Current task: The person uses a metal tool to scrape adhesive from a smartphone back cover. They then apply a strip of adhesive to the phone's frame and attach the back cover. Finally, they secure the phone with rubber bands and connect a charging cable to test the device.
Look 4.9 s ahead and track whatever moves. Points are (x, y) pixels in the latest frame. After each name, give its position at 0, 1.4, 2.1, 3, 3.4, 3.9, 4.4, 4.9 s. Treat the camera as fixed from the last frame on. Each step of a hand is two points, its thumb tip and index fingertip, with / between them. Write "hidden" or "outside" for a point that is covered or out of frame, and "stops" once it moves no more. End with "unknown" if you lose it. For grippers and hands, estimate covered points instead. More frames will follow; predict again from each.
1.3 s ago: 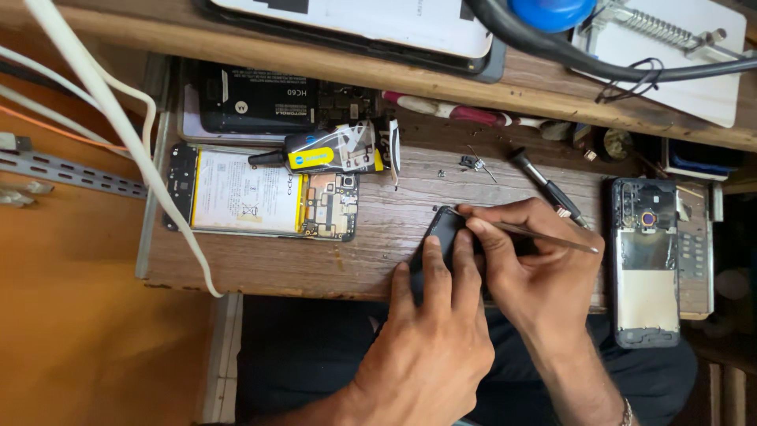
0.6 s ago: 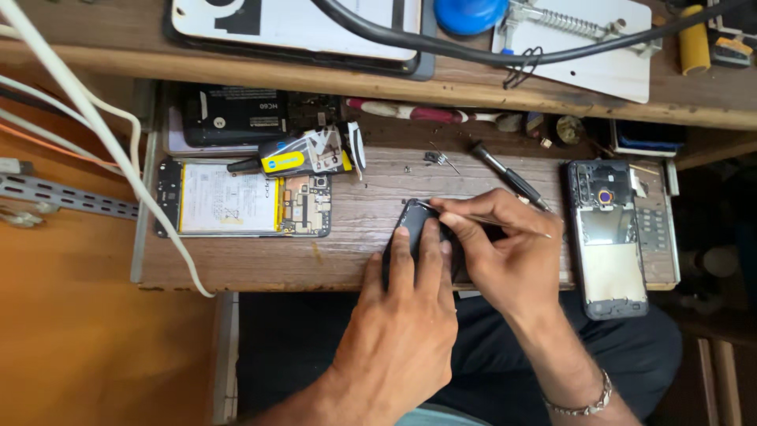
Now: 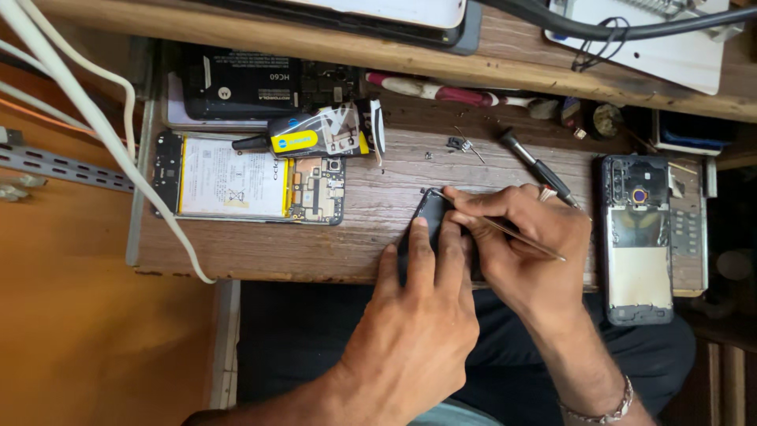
metal tweezers: (503, 227) (583, 226) (480, 219) (456, 186) (443, 200) (575, 357) (679, 374) (581, 264)
dark gray phone back cover: (426, 234) (449, 246) (437, 242) (432, 240) (432, 240) (452, 248) (421, 264) (422, 267)
left hand: (452, 325)/(448, 250) (460, 327)/(462, 243) (465, 315)/(462, 248) (453, 319)/(452, 263) (450, 320)/(451, 262) (456, 316)/(472, 246) (449, 316)/(486, 276) (465, 311)/(488, 259)
right hand: (459, 208)/(462, 206) (536, 211)/(524, 205) (457, 215)/(451, 192) (455, 200)/(462, 188) (445, 207)/(454, 198) (545, 359)/(535, 365) (669, 335)/(590, 322) (536, 244)/(540, 232)

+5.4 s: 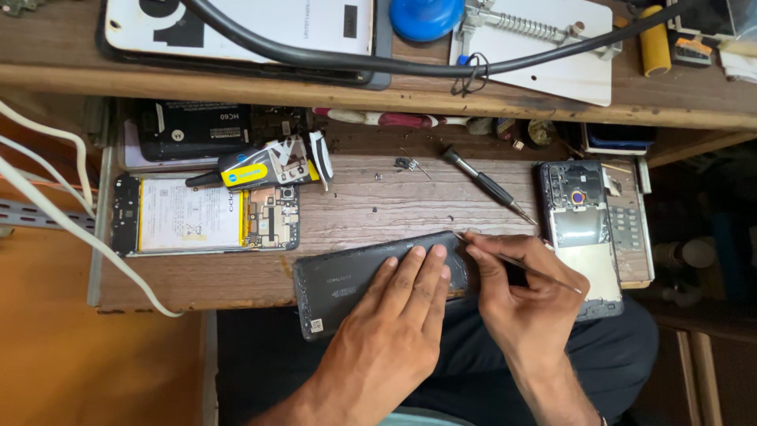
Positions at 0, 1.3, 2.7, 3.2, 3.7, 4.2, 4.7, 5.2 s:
metal tweezers: (518, 263) (494, 266) (441, 265) (558, 333) (473, 212) (480, 211) stops
purple smartphone with exposed back: (581, 237) (581, 237) (581, 237) (581, 237) (581, 237) (581, 237) (573, 256) (577, 263)
left hand: (426, 321)/(439, 270) (427, 323)/(443, 275) (422, 318)/(436, 280) (423, 328)/(443, 277) (418, 334)/(446, 282) (449, 359)/(455, 289) (305, 293)/(288, 222) (242, 206)/(236, 151)
right hand: (476, 243)/(481, 237) (460, 261)/(462, 253) (449, 261)/(456, 242) (490, 379)/(501, 359) (497, 245)/(497, 225) (610, 342)/(581, 351) (575, 309)/(547, 308) (531, 362)/(502, 351)

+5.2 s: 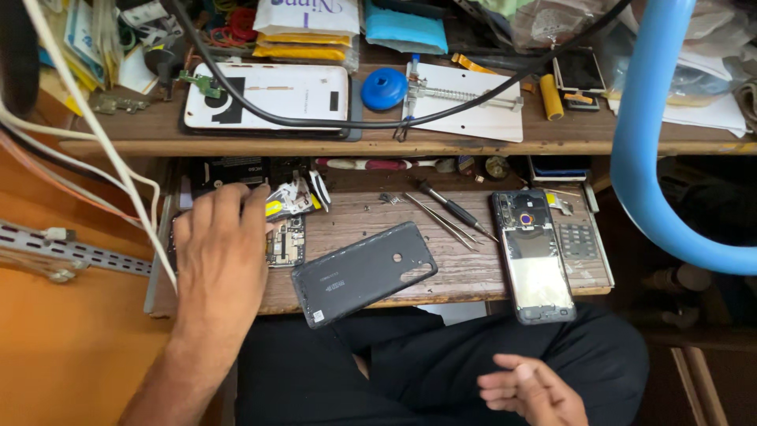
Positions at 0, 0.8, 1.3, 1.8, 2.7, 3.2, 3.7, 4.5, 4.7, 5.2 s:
purple smartphone with exposed back: (533, 256) (533, 256) (533, 256) (533, 256) (517, 344) (463, 356) (449, 284) (451, 282) (449, 284) (452, 289)
black and yellow glue tube: (287, 200) (469, 408) (486, 394) (600, 350) (641, 355) (563, 296) (483, 353) (480, 364) stops
small black glue cap: hidden hidden (436, 382) (349, 202) (323, 201) stops
left hand: (263, 222)/(259, 185) (404, 409)/(412, 393) (441, 393)/(440, 367) (372, 207)/(368, 189) (497, 400)/(508, 399) (430, 326)/(483, 373) (417, 250)/(467, 293) (416, 242)/(459, 285) (412, 242)/(458, 286) (418, 249)/(464, 299)
right hand: (526, 364)/(502, 360) (478, 399)/(460, 386) (497, 389)/(481, 368) (643, 347)/(608, 325) (693, 359)/(653, 328) (595, 302)/(584, 278) (470, 353)/(470, 337) (473, 352)/(456, 332) (468, 353)/(450, 342) (466, 351)/(445, 337)

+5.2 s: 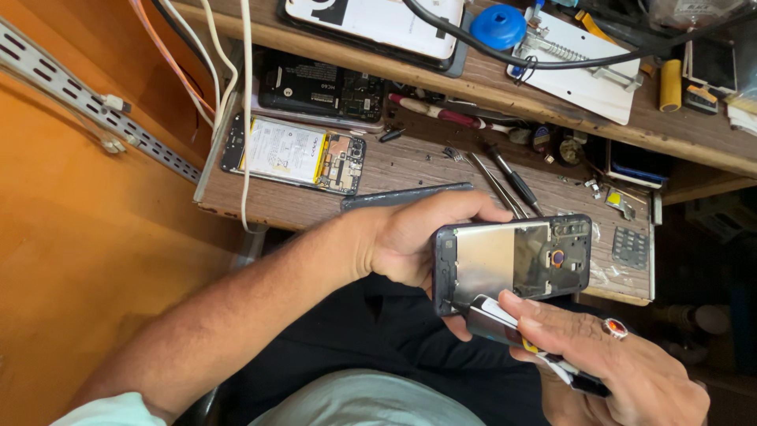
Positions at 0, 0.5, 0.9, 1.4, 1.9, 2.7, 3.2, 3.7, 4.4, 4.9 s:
purple smartphone with exposed back: (512, 263) (515, 270) (515, 272) (512, 282) (511, 289) (507, 289) (505, 289) (496, 289) stops
black and yellow glue tube: (530, 341) (530, 330) (527, 322) (527, 321) (533, 315) (562, 313) (591, 312) (610, 316) (647, 319) (659, 321)
left hand: (500, 209)/(528, 275) (509, 218)/(530, 299) (510, 223)/(530, 299) (513, 233)/(535, 306) (507, 245)/(525, 313) (504, 242)/(523, 307) (505, 242)/(515, 309) (504, 244)/(511, 312) (505, 246)/(516, 311) (504, 244)/(518, 309)
right hand: (531, 326)/(523, 305) (538, 325)/(528, 301) (527, 310)/(534, 289) (534, 318)/(538, 287) (538, 307)/(541, 288) (567, 299)/(577, 285) (604, 300)/(611, 289) (608, 298)/(631, 291) (641, 303)/(666, 305) (655, 302)/(677, 304)

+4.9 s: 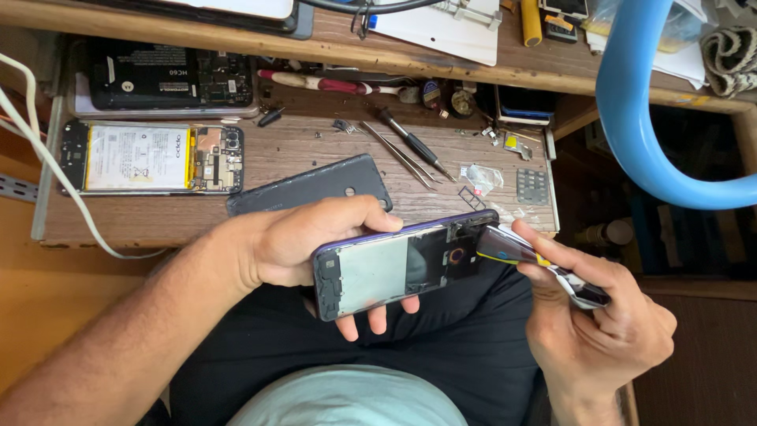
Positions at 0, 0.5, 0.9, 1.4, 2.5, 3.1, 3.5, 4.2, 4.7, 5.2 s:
purple smartphone with exposed back: (407, 263) (403, 264) (399, 265) (394, 262) (393, 243) (402, 231) stops
black and yellow glue tube: (537, 260) (551, 256) (565, 253) (567, 255) (568, 276) (578, 283) (576, 283) (548, 288) (541, 293) (515, 306)
left hand: (390, 219)/(422, 279) (389, 218)/(427, 273) (385, 217)/(422, 278) (379, 214)/(423, 275) (370, 188)/(431, 250) (374, 177)/(446, 231) (375, 176)/(449, 227) (376, 170)/(460, 211) (374, 167)/(456, 207) (369, 175)/(450, 206)
right hand: (531, 243)/(548, 241) (541, 242)/(563, 241) (555, 239)/(581, 244) (558, 239)/(580, 249) (565, 266)/(581, 264) (570, 267)/(595, 270) (565, 267)/(590, 272) (540, 271)/(564, 267) (531, 276)/(554, 278) (506, 290)/(520, 287)

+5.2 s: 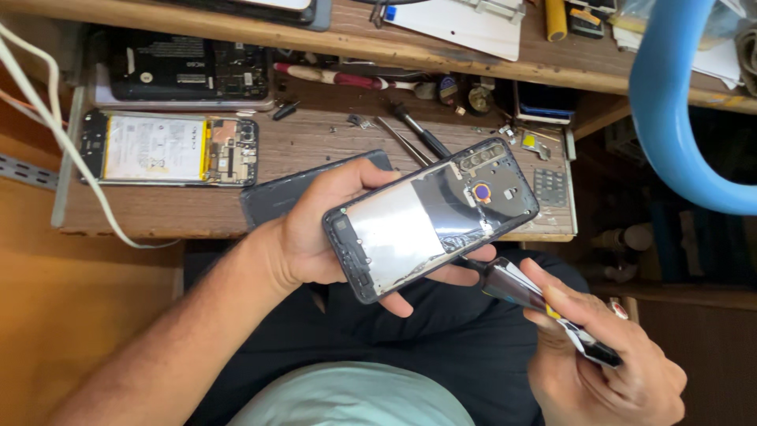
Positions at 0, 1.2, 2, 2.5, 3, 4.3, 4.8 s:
purple smartphone with exposed back: (431, 220) (428, 220) (418, 219) (417, 223) (387, 228) (156, 284) (191, 308)
black and yellow glue tube: (545, 308) (495, 335) (474, 336) (468, 337) (568, 275) (503, 155) (503, 155)
left hand: (397, 168)/(479, 202) (391, 170)/(470, 208) (380, 173)/(463, 205) (379, 175)/(459, 208) (349, 174)/(435, 205) (85, 282)/(202, 241) (90, 285)/(217, 253)
right hand: (536, 291)/(552, 288) (492, 337)/(497, 306) (503, 367)/(473, 316) (496, 358)/(462, 314) (601, 283)/(592, 248) (403, 333)/(406, 308) (361, 304)/(335, 296)

